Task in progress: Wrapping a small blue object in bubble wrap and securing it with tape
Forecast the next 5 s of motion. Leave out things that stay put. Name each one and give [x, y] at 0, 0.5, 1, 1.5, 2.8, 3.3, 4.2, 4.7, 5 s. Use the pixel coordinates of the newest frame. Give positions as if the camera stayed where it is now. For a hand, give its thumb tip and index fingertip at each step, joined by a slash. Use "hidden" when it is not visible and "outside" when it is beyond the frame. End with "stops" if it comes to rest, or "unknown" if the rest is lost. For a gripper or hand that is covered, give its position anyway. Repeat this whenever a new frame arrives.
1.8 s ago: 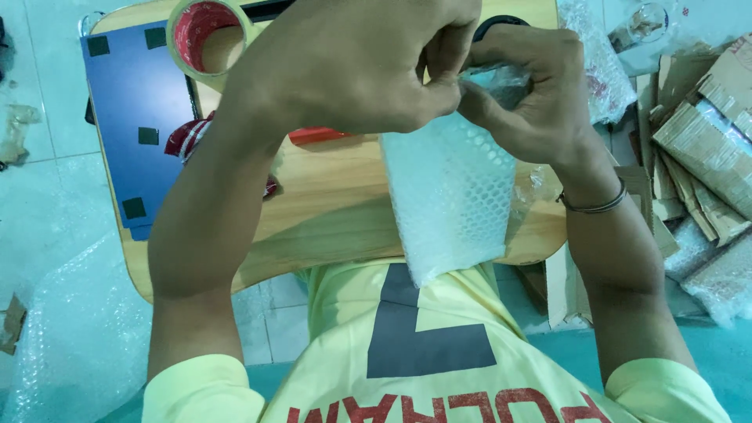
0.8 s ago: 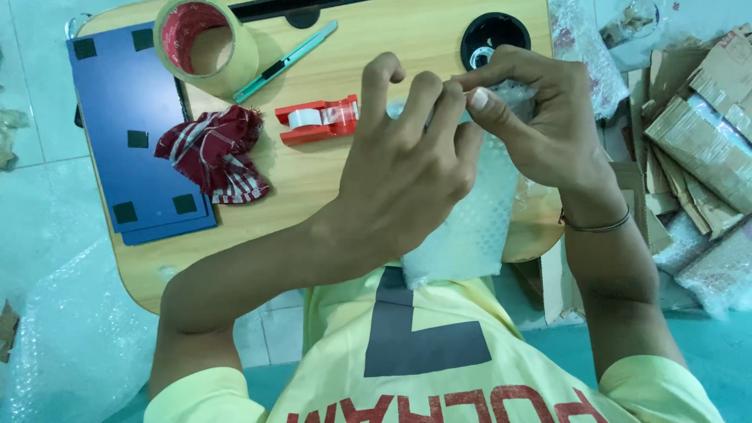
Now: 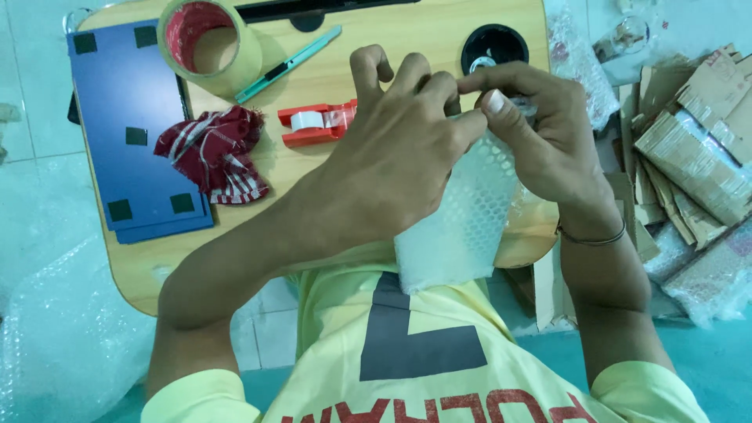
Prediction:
bubble-wrapped blue object: [464, 209] [457, 204] [437, 202] [433, 196] [415, 170] [365, 189] stops
red tape dispenser: [318, 123] [318, 123] [318, 123] [318, 123] [329, 129] [351, 139] [332, 127] [340, 129] [343, 132]
left hand: [433, 144]/[463, 129] [470, 172]/[450, 171] [470, 135]/[455, 76] [448, 138]/[447, 94] [326, 146]/[334, 109] [359, 153]/[368, 114] [331, 150]/[339, 101] [337, 157]/[347, 94] [341, 159]/[355, 94]
right hand: [486, 100]/[460, 81] [497, 96]/[462, 92] [495, 111]/[484, 51] [488, 114]/[488, 55] [461, 97]/[479, 61] [372, 154]/[373, 122] [399, 143]/[408, 151] [410, 144]/[417, 144] [416, 145]/[419, 147]

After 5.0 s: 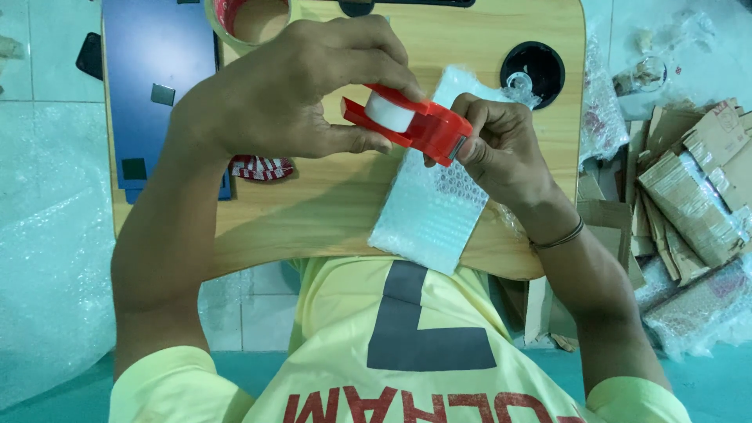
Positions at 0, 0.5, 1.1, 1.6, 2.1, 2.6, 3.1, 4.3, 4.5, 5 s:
bubble-wrapped blue object: [439, 179] [439, 179] [439, 179] [439, 179] [439, 179] [439, 179] [453, 175] [497, 201] [490, 207] [482, 235]
red tape dispenser: [409, 123] [414, 136] [362, 77] [366, 106] stops
piece of clear tape: hidden hidden [487, 127] [464, 133] [463, 154] [404, 91] [394, 78] hidden hidden hidden
left hand: [389, 151]/[421, 89] [392, 164]/[425, 103] [357, 110]/[373, 48] [321, 91]/[369, 89] [436, 157]/[459, 154] [396, 95]/[384, 91] [382, 72]/[368, 74] [531, 103]/[515, 108] [530, 110]/[518, 113] [547, 144]/[515, 151]
right hand: [462, 149]/[460, 151] [464, 162]/[462, 163] [505, 138]/[474, 135] [463, 143]/[463, 133] [459, 170]/[437, 114] [541, 101]/[542, 83] [520, 113]/[523, 110] [523, 127]/[532, 131] [526, 137]/[559, 110] [567, 135]/[538, 134]

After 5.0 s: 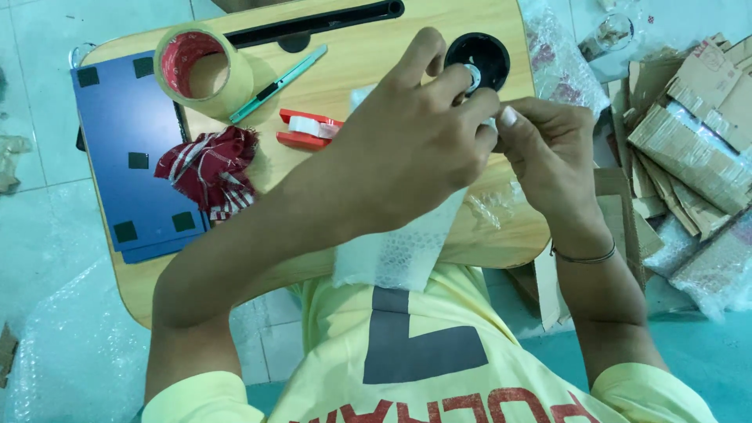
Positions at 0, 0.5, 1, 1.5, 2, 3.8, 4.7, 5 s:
bubble-wrapped blue object: [399, 233] [402, 243] [403, 202] [415, 193] [403, 183] [382, 179] stops
red tape dispenser: [310, 130] [310, 130] [310, 130] [310, 130] [310, 130] [310, 130] [315, 117] [325, 118]
left hand: [474, 127]/[449, 140] [453, 143]/[448, 150] [457, 153]/[455, 158] [451, 213]/[446, 168] [354, 128]/[321, 114] [307, 125]/[291, 77] [314, 132]/[309, 100] [331, 138]/[332, 87]
right hand: [504, 112]/[482, 115] [465, 146]/[465, 119] [478, 148]/[467, 129] [468, 155]/[476, 120] [454, 131]/[477, 106] [450, 178]/[505, 191] [396, 185]/[399, 157] [362, 132]/[362, 93]

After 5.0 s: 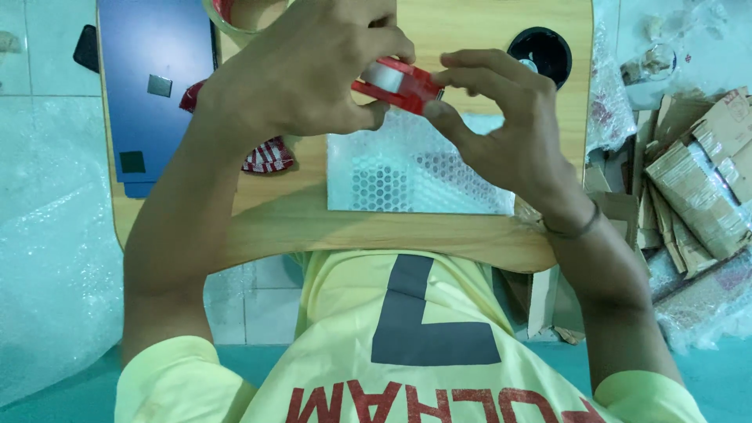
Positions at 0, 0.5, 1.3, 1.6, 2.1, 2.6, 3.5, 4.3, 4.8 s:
red tape dispenser: [397, 85] [400, 89] [403, 86] [408, 84] [375, 58] [380, 66] stops
piece of clear tape: hidden hidden hidden hidden [474, 105] [462, 104] [424, 76] hidden hidden
left hand: [387, 108]/[404, 54] [385, 97]/[407, 63] [384, 107]/[415, 48] [378, 100]/[411, 44] [356, 77]/[373, 29] [400, 105]/[426, 55] [415, 80]/[408, 78] [438, 147]/[429, 154] [417, 184]/[427, 184]
right hand: [429, 108]/[439, 66] [425, 110]/[437, 114] [459, 110]/[458, 117] [469, 99]/[487, 113] [473, 114]/[467, 103] [460, 123]/[457, 109] [474, 151]/[472, 86] [447, 190]/[451, 162] [451, 186]/[467, 155]

